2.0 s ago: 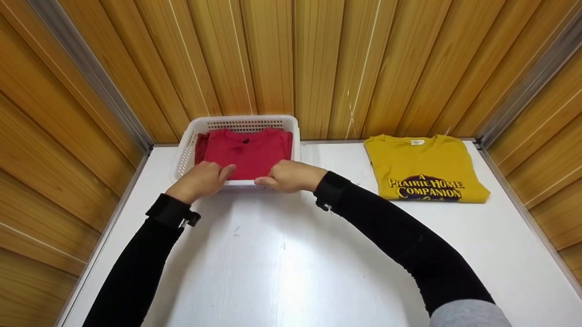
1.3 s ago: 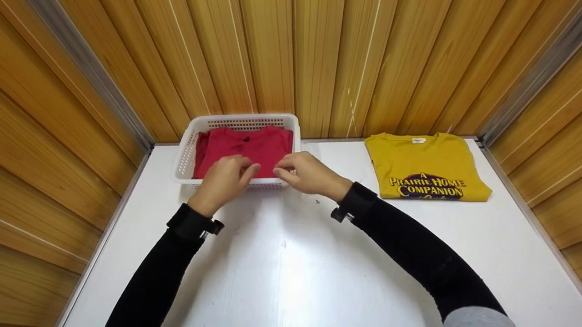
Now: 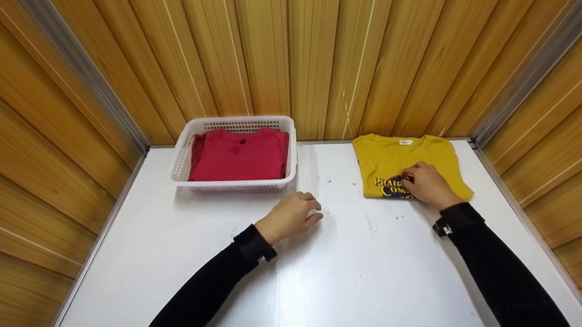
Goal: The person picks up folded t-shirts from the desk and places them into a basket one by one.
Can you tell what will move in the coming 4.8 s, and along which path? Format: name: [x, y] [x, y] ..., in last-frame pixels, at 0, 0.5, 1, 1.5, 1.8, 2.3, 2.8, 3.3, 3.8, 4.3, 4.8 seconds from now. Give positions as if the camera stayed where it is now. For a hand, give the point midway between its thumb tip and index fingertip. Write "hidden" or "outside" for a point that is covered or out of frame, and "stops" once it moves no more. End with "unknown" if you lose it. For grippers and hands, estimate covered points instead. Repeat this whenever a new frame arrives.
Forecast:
yellow printed t-shirt: [410, 166] [361, 169] [341, 169] [339, 169] [341, 170] [342, 179] [343, 189] [345, 205] [347, 210] stops
left hand: [326, 216] [327, 214] [336, 212] [323, 187] [321, 190] [321, 200] [322, 213] [322, 232] [324, 208] [317, 184] [311, 181]
right hand: [407, 181] [361, 183] [338, 183] [368, 176] [368, 178] [371, 190] [374, 201] [378, 219] [380, 200] [380, 177] [381, 183]

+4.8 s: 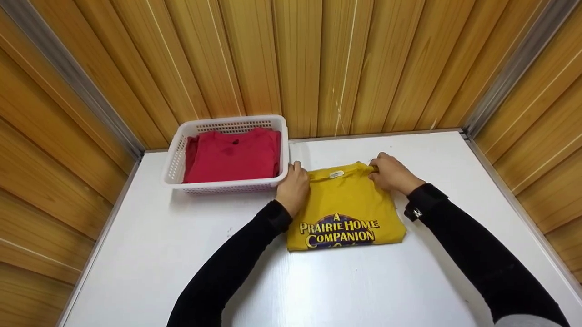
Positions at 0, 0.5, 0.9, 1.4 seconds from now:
yellow printed t-shirt: [342, 205] [346, 206] [348, 203] [345, 188]
left hand: [304, 178] [310, 181] [308, 177] [301, 162]
right hand: [374, 177] [381, 174] [390, 168] [402, 150]

